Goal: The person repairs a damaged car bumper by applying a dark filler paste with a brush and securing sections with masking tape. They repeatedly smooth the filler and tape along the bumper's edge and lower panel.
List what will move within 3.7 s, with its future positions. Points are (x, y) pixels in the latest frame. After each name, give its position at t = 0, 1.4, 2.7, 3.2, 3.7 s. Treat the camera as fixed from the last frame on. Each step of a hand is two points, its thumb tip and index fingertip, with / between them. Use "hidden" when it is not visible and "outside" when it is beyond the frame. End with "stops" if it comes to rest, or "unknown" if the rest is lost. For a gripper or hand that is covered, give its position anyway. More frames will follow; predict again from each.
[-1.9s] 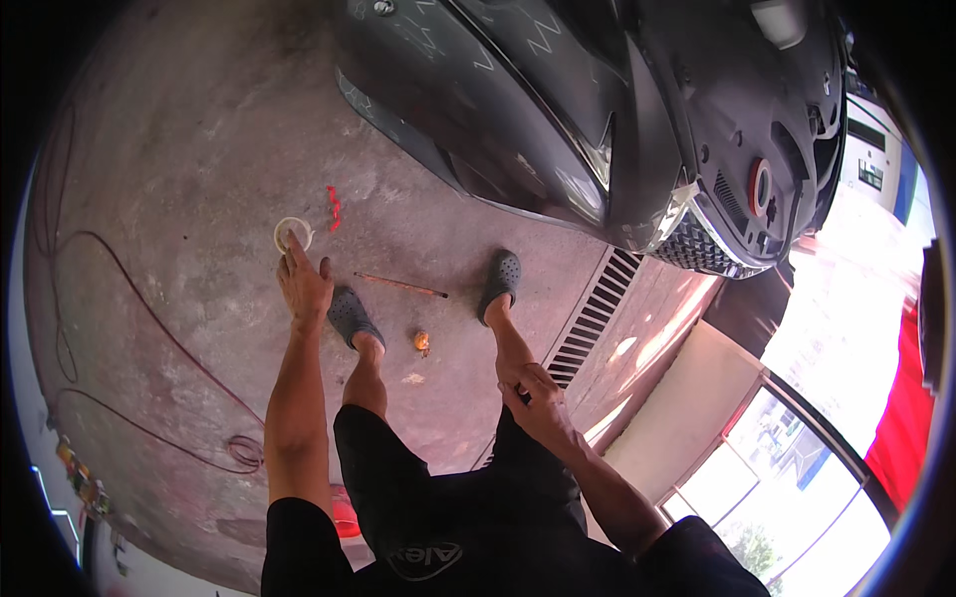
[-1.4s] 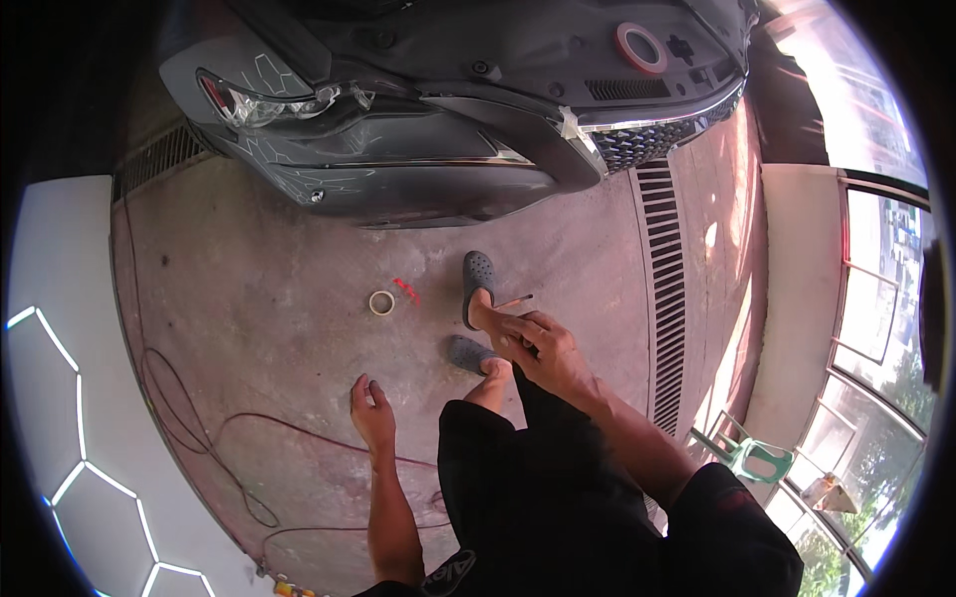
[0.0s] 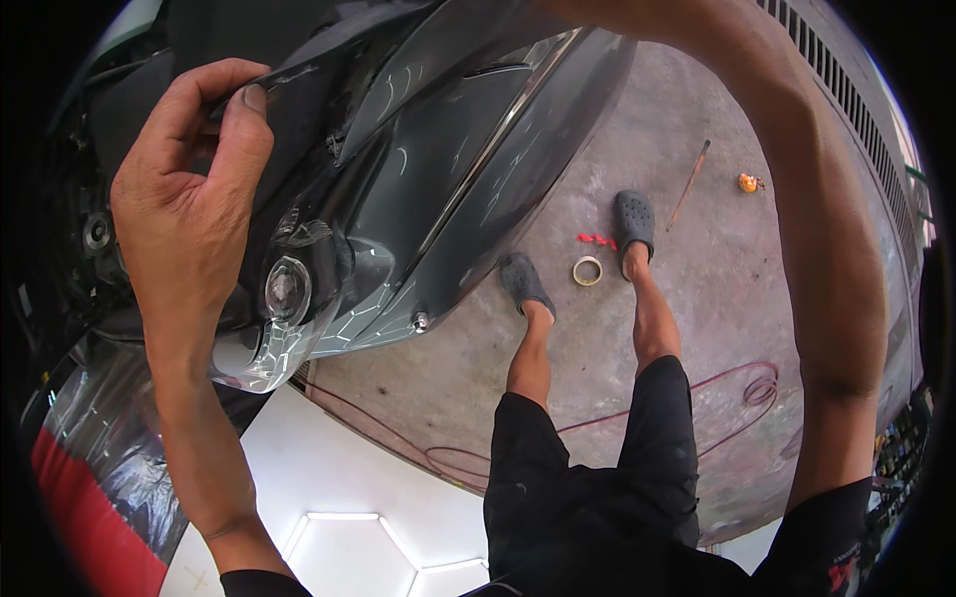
black rubber seal strip: (351, 33) (347, 28) (418, 16) (465, 17) (471, 25)
left hand: (258, 97)/(260, 75) (344, 69)/(320, 60) (339, 58)/(341, 63) (351, 53)/(352, 71) (348, 60)/(344, 77)
right hand: outside outside (457, 69)/(408, 43) (477, 77)/(419, 50) (488, 93)/(420, 52)

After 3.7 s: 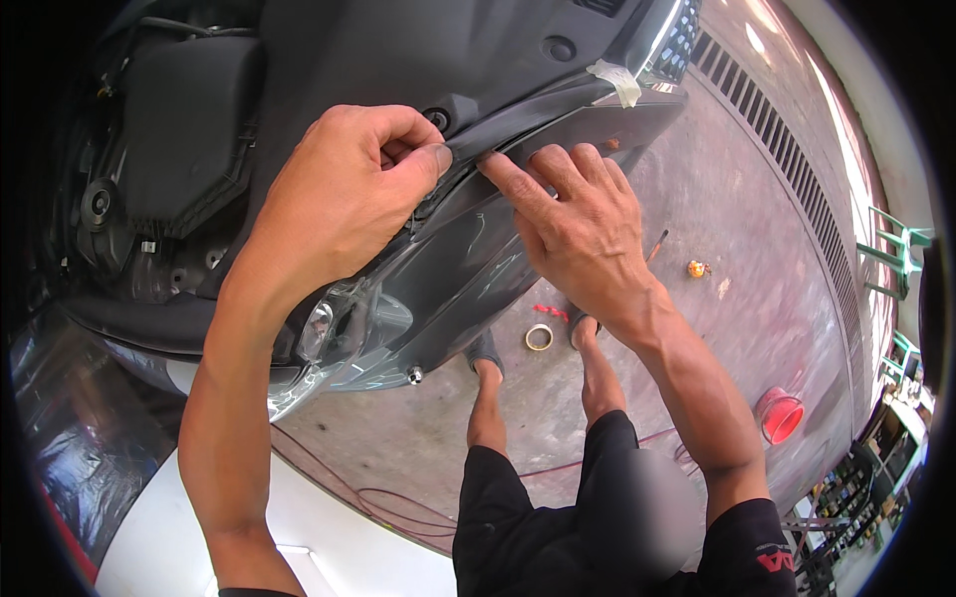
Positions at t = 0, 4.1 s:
black rubber seal strip: (508, 122) (494, 175)
left hand: (445, 156)/(427, 163) (437, 190)/(474, 143)
right hand: (526, 206)/(492, 162) (550, 166)/(531, 134)

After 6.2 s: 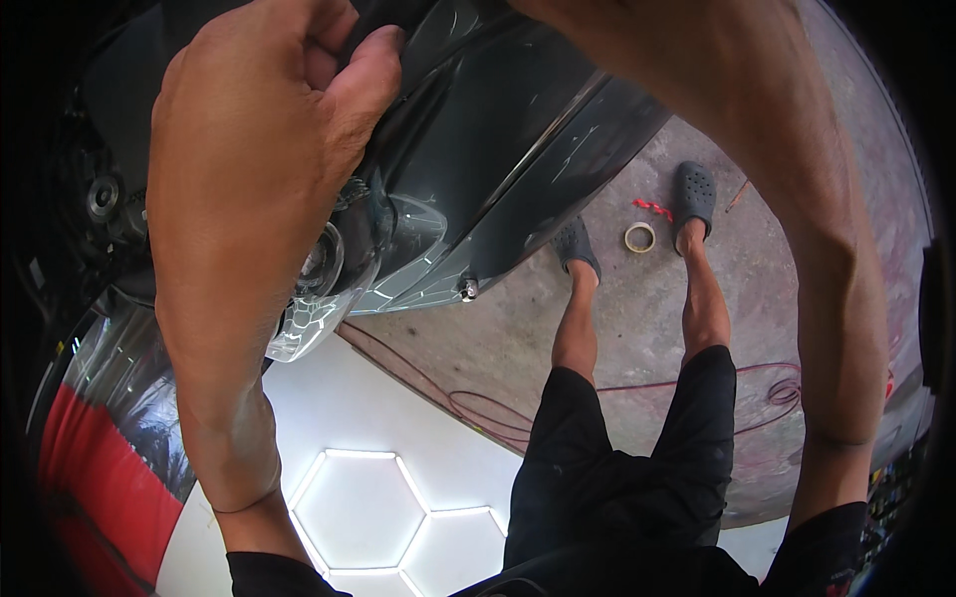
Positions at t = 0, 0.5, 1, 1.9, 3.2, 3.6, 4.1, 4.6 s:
black rubber seal strip: (394, 15) (420, 1) (415, 17) outside outside outside stops
left hand: (411, 36)/(349, 33) (401, 45)/(363, 21) (358, 57)/(345, 6) (389, 36)/(359, 31) (387, 47)/outside (380, 51)/outside (383, 51)/(386, 6) (393, 45)/(399, 3)
right hand: outside outside (540, 65)/outside (483, 118)/(418, 91) outside (630, 79)/(573, 7) (569, 82)/outside (662, 78)/outside

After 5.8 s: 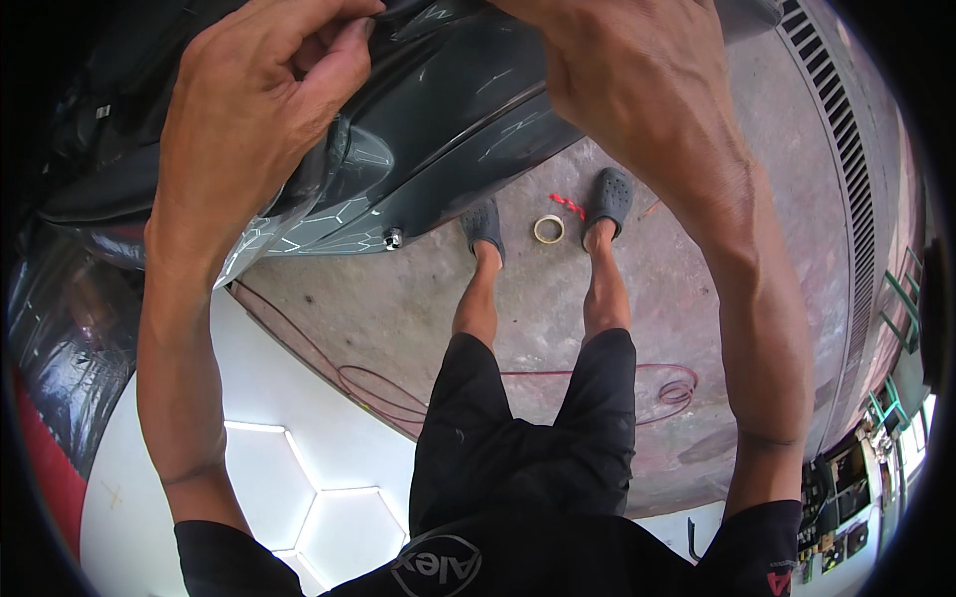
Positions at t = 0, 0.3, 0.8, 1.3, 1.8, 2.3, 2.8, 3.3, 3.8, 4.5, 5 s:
black rubber seal strip: (418, 12) hidden hidden hidden (415, 15) outside outside outside outside hidden hidden
left hand: (360, 33)/(370, 8) (352, 5)/(357, 9) (366, 0)/(372, 14) (376, 40)/(398, 10) (365, 48)/(382, 14) (466, 254)/(469, 226) (520, 362)/(519, 353) (546, 256)/(545, 235) outside (600, 152)/(620, 111) (699, 196)/(689, 189)
right hand: (547, 23)/outside (551, 12)/outside (558, 18)/outside (567, 29)/outside (519, 32)/outside (514, 11)/outside (476, 25)/outside (719, 235)/(713, 206) (711, 339)/(708, 331) (691, 289)/(687, 280) (720, 238)/(711, 239)

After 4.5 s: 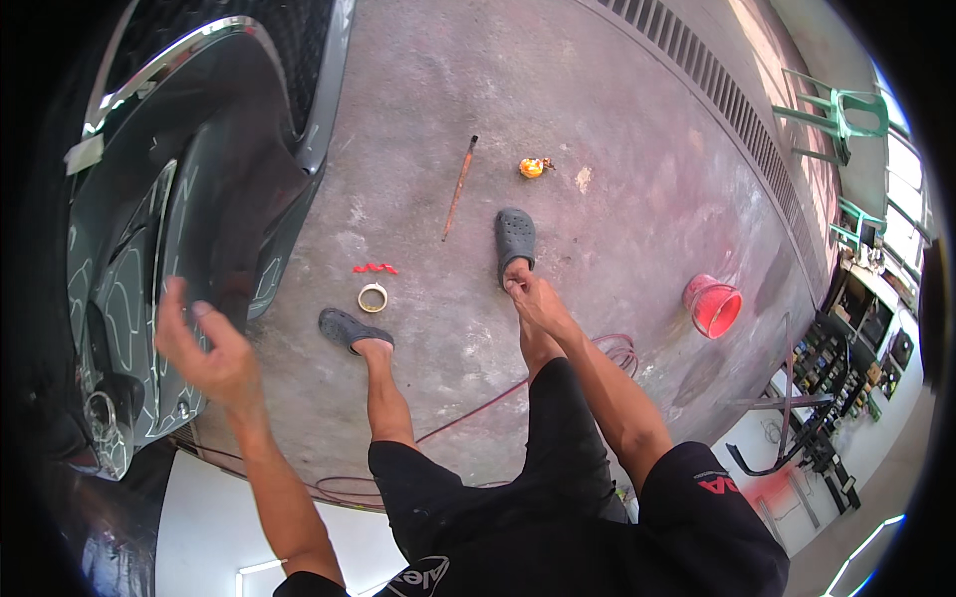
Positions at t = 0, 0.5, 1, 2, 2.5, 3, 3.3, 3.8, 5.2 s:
wooden applicator stick with black tip: (459, 188) (459, 188) (460, 181) (502, 227) (506, 228) (510, 229) (503, 235) (476, 231) (179, 462)
crumpled orange tube of black paste: (533, 167) (533, 167) (533, 169) (531, 183) (532, 182) (532, 186) (524, 183) (509, 177) (316, 324)
left hand: (200, 304)/(179, 275) (491, 180)/(480, 179) (461, 184)/(455, 182) (506, 222)/(503, 218) (508, 225)/(506, 219) (513, 224)/(515, 219) (501, 218)/(510, 214) (472, 224)/(484, 216) (177, 438)/(173, 416)
right hand: (511, 283)/(509, 275) (538, 206)/(536, 210) (528, 167)/(529, 170) (531, 179)/(523, 179) (532, 180)/(525, 180) (530, 185)/(524, 183) (522, 183)/(516, 183) (508, 172)/(519, 173) (80, 328)/(71, 314)

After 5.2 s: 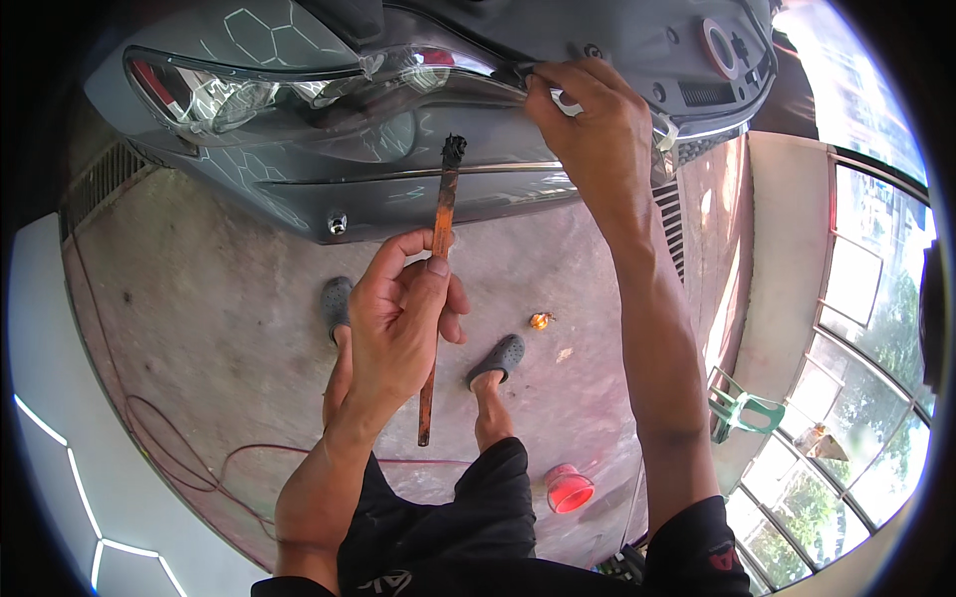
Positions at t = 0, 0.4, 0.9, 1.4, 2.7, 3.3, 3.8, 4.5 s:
wooden applicator stick with black tip: (436, 284) (443, 280) (489, 225) (502, 218) (517, 218) (490, 234) (474, 254) (465, 272)
black rubber seal strip: (545, 78) (552, 75) (560, 79) (566, 80) (562, 81) (559, 80) (546, 81) (538, 78)
left hand: (439, 262)/(450, 243) (447, 256)/(458, 237) (505, 184)/(514, 177) (518, 167)/(527, 160) (537, 193)/(523, 151) (504, 221)/(498, 187) (483, 244)/(474, 214) (472, 261)/(465, 233)
right hand: (531, 87)/(540, 71) (553, 77)/(556, 67) (562, 73)/(558, 74) (559, 79)/(558, 80) (570, 70)/(558, 81) (561, 76)/(553, 81) (543, 80)/(544, 74) (539, 86)/(538, 71)

